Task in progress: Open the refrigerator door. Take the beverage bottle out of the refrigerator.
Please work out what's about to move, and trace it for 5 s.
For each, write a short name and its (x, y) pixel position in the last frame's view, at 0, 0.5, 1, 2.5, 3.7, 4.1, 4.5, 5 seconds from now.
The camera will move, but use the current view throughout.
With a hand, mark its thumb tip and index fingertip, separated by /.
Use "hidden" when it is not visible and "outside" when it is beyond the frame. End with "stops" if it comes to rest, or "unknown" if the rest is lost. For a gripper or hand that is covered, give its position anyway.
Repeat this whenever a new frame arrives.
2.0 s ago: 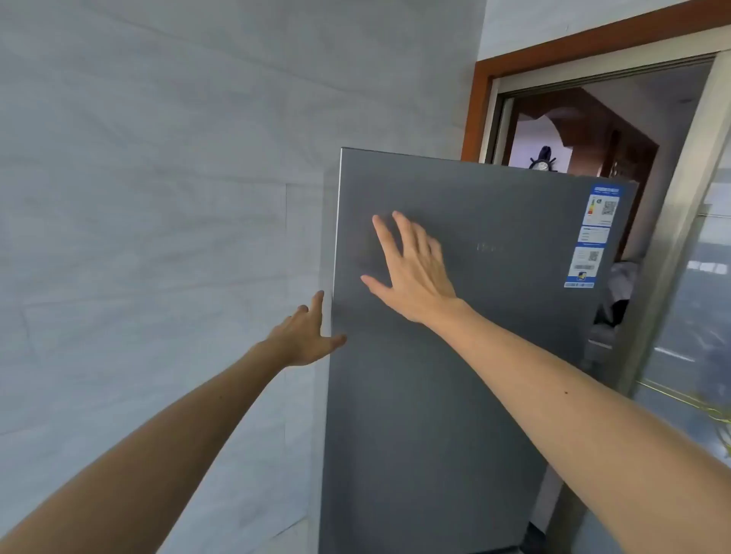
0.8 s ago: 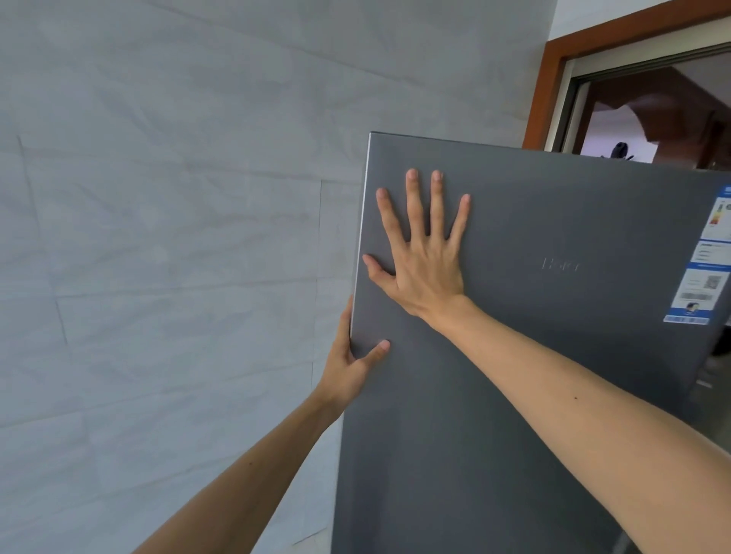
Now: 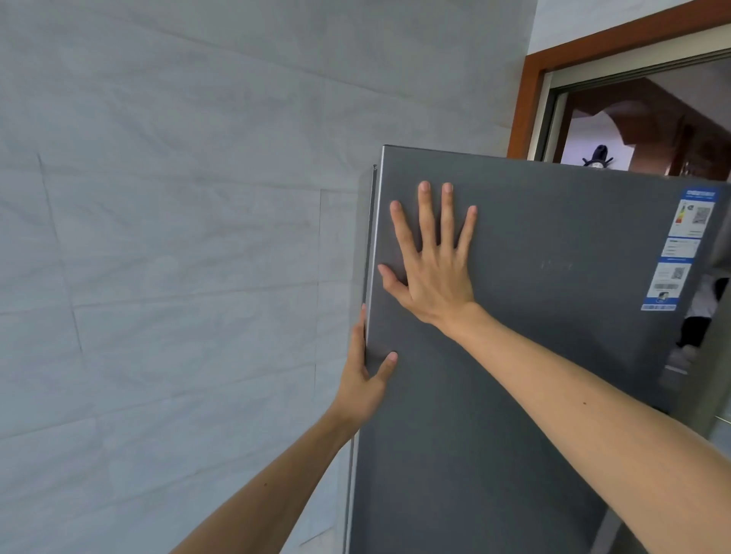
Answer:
gray refrigerator door: (512, 377) (519, 406) (572, 481) outside outside outside stops
left hand: (395, 353)/(368, 309) (404, 388)/(380, 334) (494, 473)/(445, 391) unknown
right hand: (381, 258)/(402, 199) (393, 288)/(433, 214) (453, 338)/(539, 237) unknown

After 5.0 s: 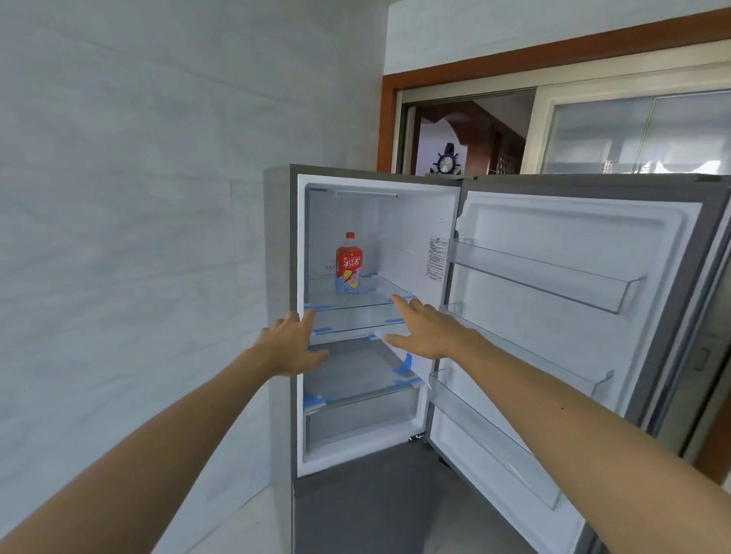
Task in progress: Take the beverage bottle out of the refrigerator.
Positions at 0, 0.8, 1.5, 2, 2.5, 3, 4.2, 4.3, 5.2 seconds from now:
beverage bottle with red and blue label: (348, 266) (348, 266) (348, 266) (348, 266) (348, 266) (351, 265) (364, 251) (365, 253) (386, 266)
red bottle cap: (349, 235) (349, 235) (349, 235) (349, 235) (349, 235) (351, 235) (366, 216) (368, 217) (392, 224)
left hand: (330, 351)/(315, 309) (363, 313)/(347, 284) (356, 296)/(344, 269) (347, 288)/(336, 266) (345, 285)/(332, 268) (343, 287)/(327, 272) (335, 257)/(344, 268) (337, 258)/(345, 269) (351, 269)/(360, 283)
right hand: (385, 335)/(395, 294) (404, 310)/(408, 278) (389, 287)/(394, 262) (370, 273)/(376, 252) (356, 258)/(365, 242) (347, 265)/(350, 245) (357, 247)/(364, 228) (358, 248)/(367, 229) (380, 259)/(391, 236)

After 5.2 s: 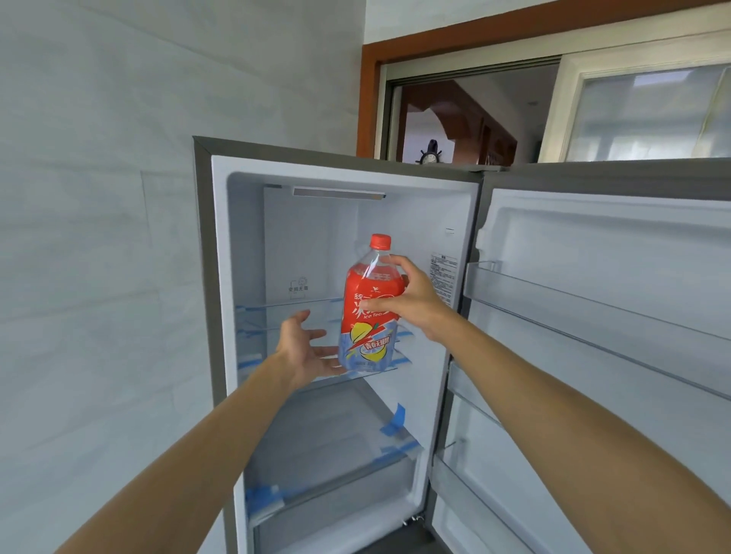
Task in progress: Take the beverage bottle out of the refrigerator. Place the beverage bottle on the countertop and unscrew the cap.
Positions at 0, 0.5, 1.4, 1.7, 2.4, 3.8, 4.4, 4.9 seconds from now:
beverage bottle with red and blue label: (371, 311) (410, 370) (443, 496) outside hidden hidden hidden hidden
red bottle cap: (380, 242) (416, 268) (480, 335) (690, 499) hidden hidden hidden hidden
left hand: (313, 313)/(329, 332) (330, 360)/(352, 383) (331, 430)/(371, 463) (405, 509)/(450, 552) unknown
right hand: (360, 301)/(379, 261) (391, 353)/(414, 290) (412, 468)/(473, 357) outside/(622, 491) unknown

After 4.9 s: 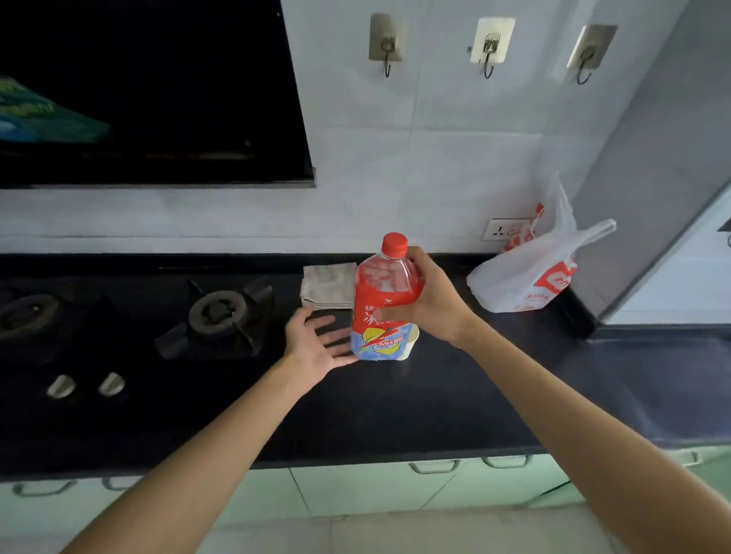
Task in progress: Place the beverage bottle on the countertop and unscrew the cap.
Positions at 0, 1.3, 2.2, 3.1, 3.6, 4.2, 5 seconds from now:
beverage bottle with red and blue label: (386, 305) (391, 368) (390, 367) (387, 372) stops
red bottle cap: (395, 244) (396, 350) stops
left hand: (320, 306)/(340, 320) (332, 378)/(351, 385) (392, 394)/(375, 342) (398, 382)/(386, 341) stops
right hand: (375, 316)/(390, 260) (378, 391)/(391, 341) (384, 376)/(393, 323) (376, 340)/(403, 348) (380, 349)/(381, 330) (389, 356)/(377, 335) (386, 358)/(383, 343)

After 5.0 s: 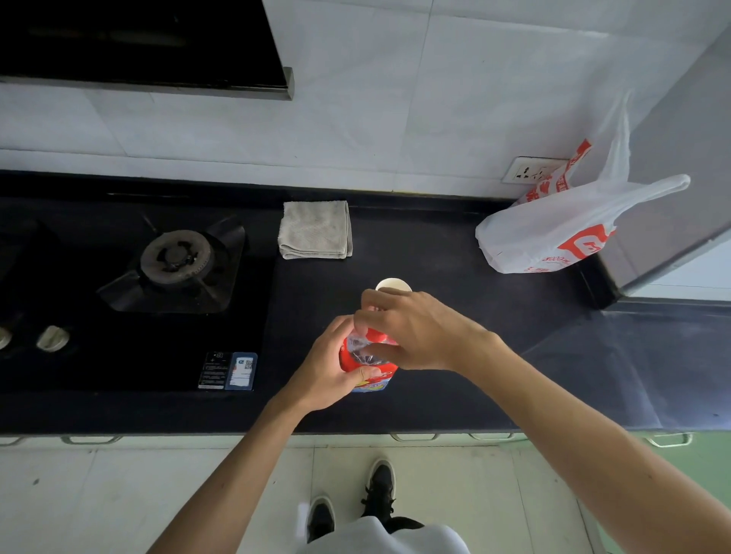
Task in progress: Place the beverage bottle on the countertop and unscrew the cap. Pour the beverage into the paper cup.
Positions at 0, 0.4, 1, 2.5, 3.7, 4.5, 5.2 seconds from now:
beverage bottle with red and blue label: (369, 359) (369, 358) (371, 355) (378, 342) (384, 261) (354, 84) (330, 32)
red bottle cap: (377, 332) (377, 326) (410, 318) (455, 371) stops
white paper cup: (393, 288) (393, 288) (393, 288) (393, 288) (467, 229) (513, 107) (494, 98)
left hand: (380, 367)/(370, 320) (378, 366)/(370, 315) (378, 369)/(370, 319) (385, 363)/(373, 312) (395, 278)/(379, 217) (396, 100)/(421, 8) (381, 61)/outside
right hand: (367, 347)/(364, 328) (353, 337)/(369, 315) (405, 332)/(406, 311) (406, 331)/(421, 282) (450, 247)/(472, 202) (498, 121)/(513, 58) (482, 112)/(491, 45)

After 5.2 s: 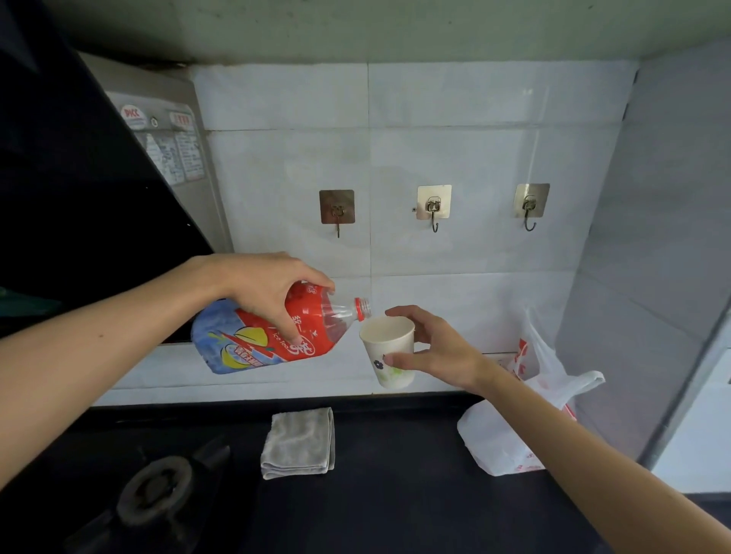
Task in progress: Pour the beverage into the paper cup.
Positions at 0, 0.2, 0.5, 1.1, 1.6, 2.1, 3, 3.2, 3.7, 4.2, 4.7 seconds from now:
beverage bottle with red and blue label: (274, 328) (273, 324) (274, 323) (282, 316) (295, 323) (307, 324) (332, 369) (335, 384) (325, 425) (301, 498) (308, 540)
white paper cup: (389, 351) (386, 351) (382, 355) (388, 355) (397, 360) (408, 367) (429, 316) (420, 331) (397, 366) (385, 455) (374, 532)
left hand: (305, 342)/(335, 288) (302, 341)/(335, 290) (303, 339)/(336, 289) (307, 333)/(341, 288) (317, 343)/(351, 299) (331, 340)/(364, 298) (351, 378)/(349, 325) (350, 391)/(342, 340) (336, 432)/(326, 381) (315, 518)/(308, 451) outside/(310, 498)
right hand: (387, 358)/(387, 315) (382, 358)/(383, 316) (378, 361)/(376, 319) (384, 362)/(383, 322) (394, 367)/(392, 326) (404, 374)/(403, 334) (426, 323)/(434, 290) (416, 337)/(424, 302) (392, 377)/(402, 340) (382, 474)/(390, 427) outside/(378, 507)

